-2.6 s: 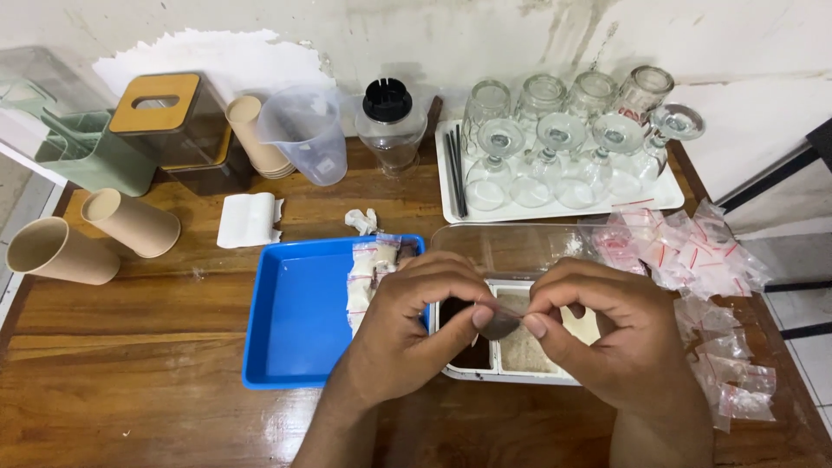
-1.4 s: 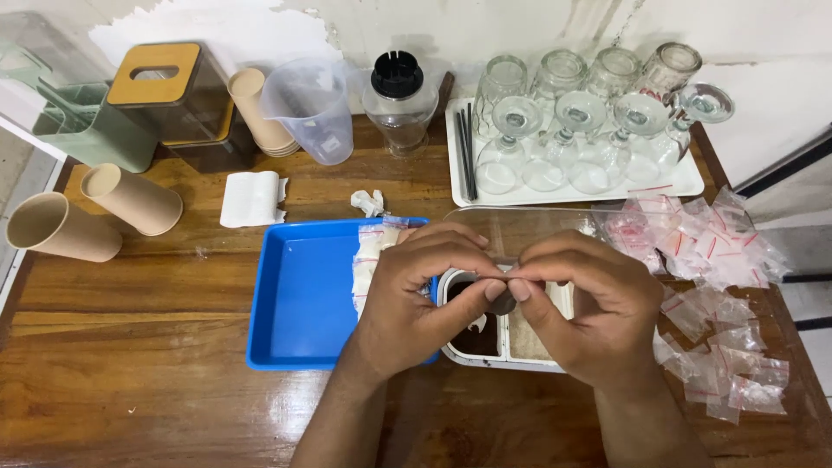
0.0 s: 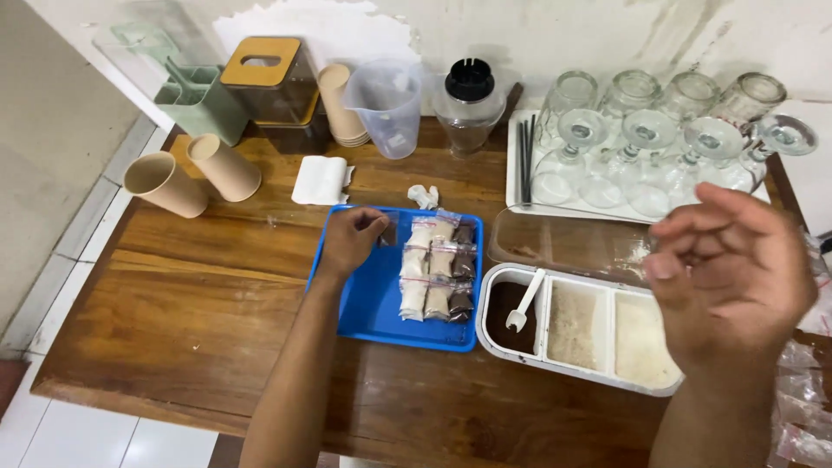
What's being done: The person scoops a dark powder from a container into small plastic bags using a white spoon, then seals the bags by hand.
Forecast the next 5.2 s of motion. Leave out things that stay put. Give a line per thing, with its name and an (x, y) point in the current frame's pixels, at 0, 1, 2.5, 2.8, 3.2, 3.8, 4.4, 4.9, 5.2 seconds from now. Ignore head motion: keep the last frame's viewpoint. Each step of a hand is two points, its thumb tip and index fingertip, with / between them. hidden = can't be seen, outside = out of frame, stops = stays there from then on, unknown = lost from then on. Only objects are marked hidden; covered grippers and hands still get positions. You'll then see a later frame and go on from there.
small clear zip bag: hidden hidden hidden (758, 372) (737, 381) (540, 317) (518, 297) (480, 329) (485, 341)
left hand: (387, 217)/(388, 231) (396, 243)/(405, 230) (463, 295)/(452, 276) (453, 292)/(445, 275) (452, 295)/(445, 278) (395, 259)/(395, 251) (486, 337)/(483, 309) (485, 323)/(475, 329) (497, 348)/(479, 342)
right hand: (648, 251)/(696, 198) (690, 248)/(735, 200) (737, 364)/(761, 355) (743, 364)/(750, 366) (740, 394)/(764, 369) (537, 317)/(547, 324) (524, 315)/(526, 312) (497, 335)/(508, 313) (517, 338)/(495, 318)

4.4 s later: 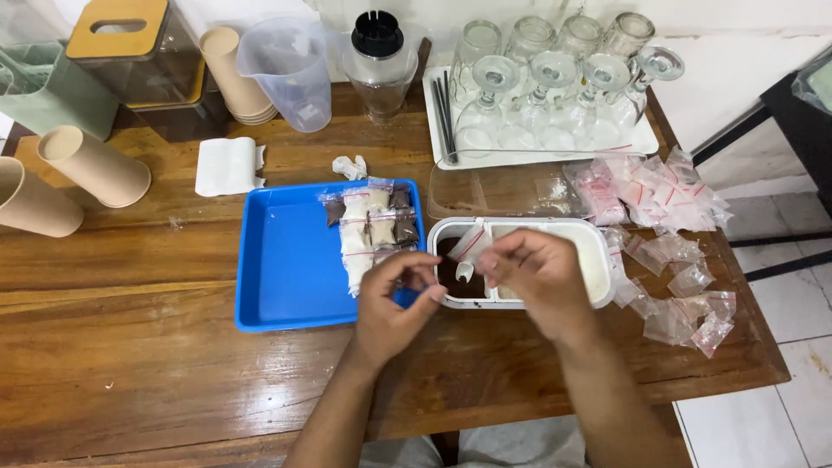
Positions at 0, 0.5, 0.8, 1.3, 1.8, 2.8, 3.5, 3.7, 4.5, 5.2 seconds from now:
small clear zip bag: (471, 243) (441, 282) (449, 292) (451, 299) (442, 290) (417, 256) (420, 257) (421, 256) (428, 265) (424, 265)
left hand: (448, 288)/(440, 262) (444, 275)/(435, 284) (460, 297)/(442, 296) (458, 320)/(469, 295) (459, 317)/(457, 291) (435, 264)/(422, 241) (441, 266)/(424, 242) (442, 266)/(427, 241) (450, 272)/(434, 242) (447, 272)/(427, 246)
right hand: (480, 258)/(480, 257) (458, 284)/(465, 261) (478, 281)/(455, 266) (465, 301)/(468, 305) (452, 284)/(455, 292) (481, 231)/(489, 218) (471, 252)/(474, 257) (466, 248)/(474, 260) (483, 237)/(497, 252) (477, 230)/(483, 245)

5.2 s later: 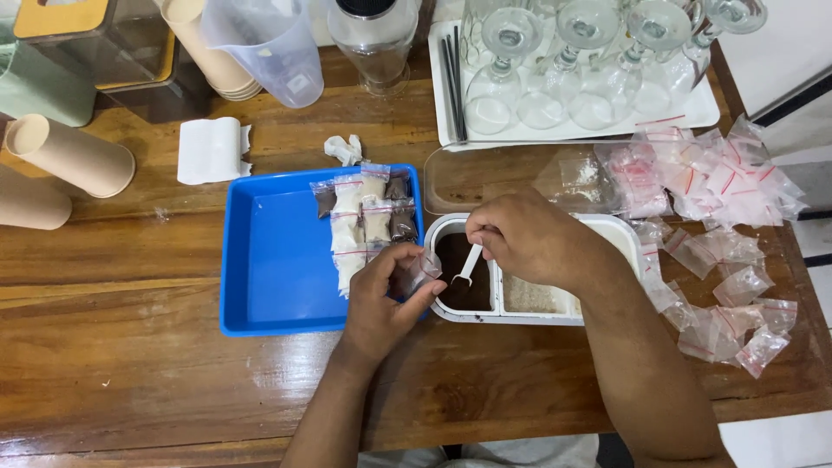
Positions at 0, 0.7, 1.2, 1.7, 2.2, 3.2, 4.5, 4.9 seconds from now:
small clear zip bag: (416, 273) (424, 274) (430, 274) (428, 276) (428, 277) (444, 274) (421, 271) (411, 268)
white plastic spoon: (469, 264) (481, 252) (484, 234) (475, 242) (470, 243) (459, 252) stops
left hand: (442, 282)/(420, 251) (445, 286)/(434, 254) (455, 287)/(437, 250) (456, 287)/(437, 253) (457, 287)/(438, 254) (470, 277)/(452, 243) (448, 278)/(428, 253) (440, 271)/(419, 242)
right hand: (480, 233)/(486, 251) (503, 225)/(498, 247) (525, 206)/(505, 215) (511, 213)/(491, 223) (500, 217)/(477, 227) (478, 230)/(470, 242) (508, 241)/(505, 226) (484, 233)/(487, 244)

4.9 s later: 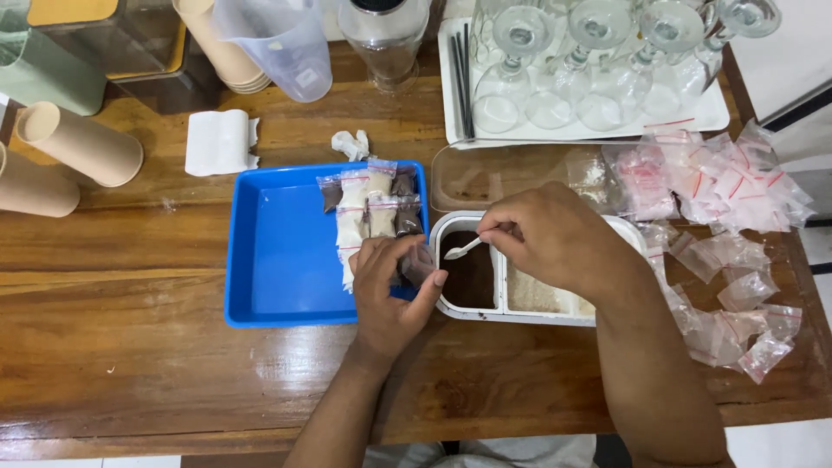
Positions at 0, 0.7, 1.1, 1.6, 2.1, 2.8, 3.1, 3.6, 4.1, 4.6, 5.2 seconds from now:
small clear zip bag: (416, 264) (425, 269) (427, 269) (431, 268) stops
white plastic spoon: (467, 247) (477, 271) (483, 272) (497, 242) (476, 238) (454, 256) (460, 252) (477, 240) (490, 269) (491, 267) (500, 235)
left hand: (445, 268)/(425, 238) (455, 279)/(434, 243) (456, 280)/(438, 243) (457, 280)/(441, 248) (460, 280)/(444, 251) (457, 278)/(443, 246) (456, 277)/(442, 247) (455, 276)/(437, 247) (456, 279)/(436, 243) (458, 280)/(438, 244) (459, 282)/(443, 248)
right hand: (490, 232)/(492, 243) (488, 250)/(493, 262) (493, 243)/(502, 258) (523, 216)/(516, 228) (513, 209)/(499, 225) (471, 252)/(470, 248) (488, 247)/(487, 242) (499, 236)/(514, 256) (499, 247)/(522, 270) (499, 245)/(517, 262) (527, 203)/(518, 212)

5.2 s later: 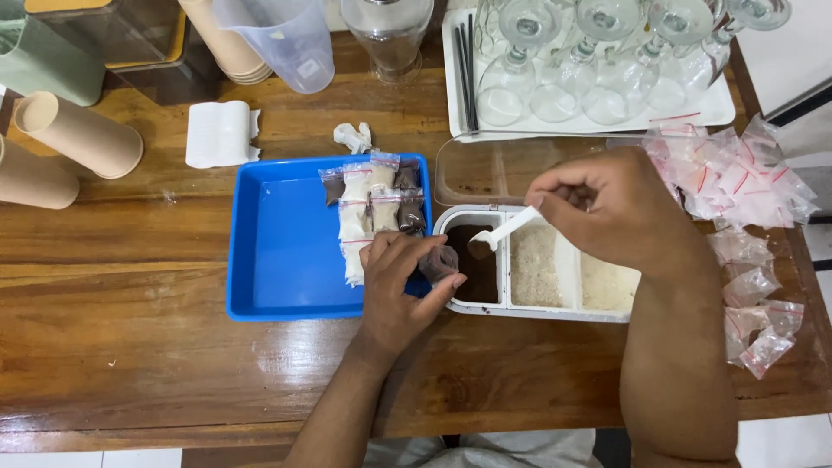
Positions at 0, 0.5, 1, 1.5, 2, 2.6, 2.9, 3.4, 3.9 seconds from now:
small clear zip bag: (438, 263) (438, 266) (438, 267) (415, 262) (365, 319) (416, 250) (417, 254) (429, 259) (435, 263)
white plastic spoon: (506, 229) (483, 236) (463, 253) (488, 224) (503, 229) (475, 238) (472, 255) (483, 268) (506, 231)
left hand: (463, 277)/(447, 242) (465, 276)/(449, 245) (462, 273)/(448, 244) (431, 268)/(432, 244) (336, 331)/(391, 320) (431, 261)/(427, 243) (433, 263)/(424, 249) (449, 269)/(437, 247) (456, 275)/(442, 247)
right hand: (533, 197)/(524, 206) (508, 208)/(503, 218) (482, 251)/(478, 247) (536, 216)/(533, 209) (547, 216)/(541, 217) (491, 227)/(500, 242) (487, 236)/(509, 256) (494, 241)/(509, 261) (537, 203)/(523, 208)

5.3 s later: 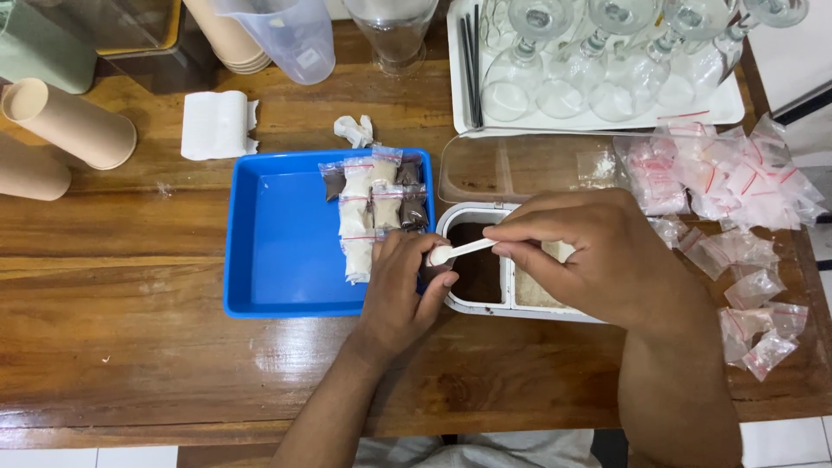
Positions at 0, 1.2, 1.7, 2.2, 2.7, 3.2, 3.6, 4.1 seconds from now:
small clear zip bag: (435, 264) (382, 265) (421, 268) (427, 265) (434, 267) (436, 268) (434, 269) (428, 261)
white plastic spoon: (465, 248) (500, 269) (511, 242) (487, 251) (504, 231) (483, 239) (460, 256) (490, 249)
left hand: (454, 273)/(447, 248) (343, 249)/(405, 251) (445, 277)/(433, 243) (448, 277)/(438, 250) (457, 281)/(441, 252) (458, 282)/(440, 251) (452, 278)/(445, 252) (445, 275)/(438, 247)
right hand: (493, 248)/(489, 239) (509, 240)/(524, 257) (544, 215)/(541, 233) (498, 223)/(499, 239) (535, 208)/(524, 207) (512, 215)/(507, 212) (493, 257)/(488, 250) (517, 239)/(508, 235)

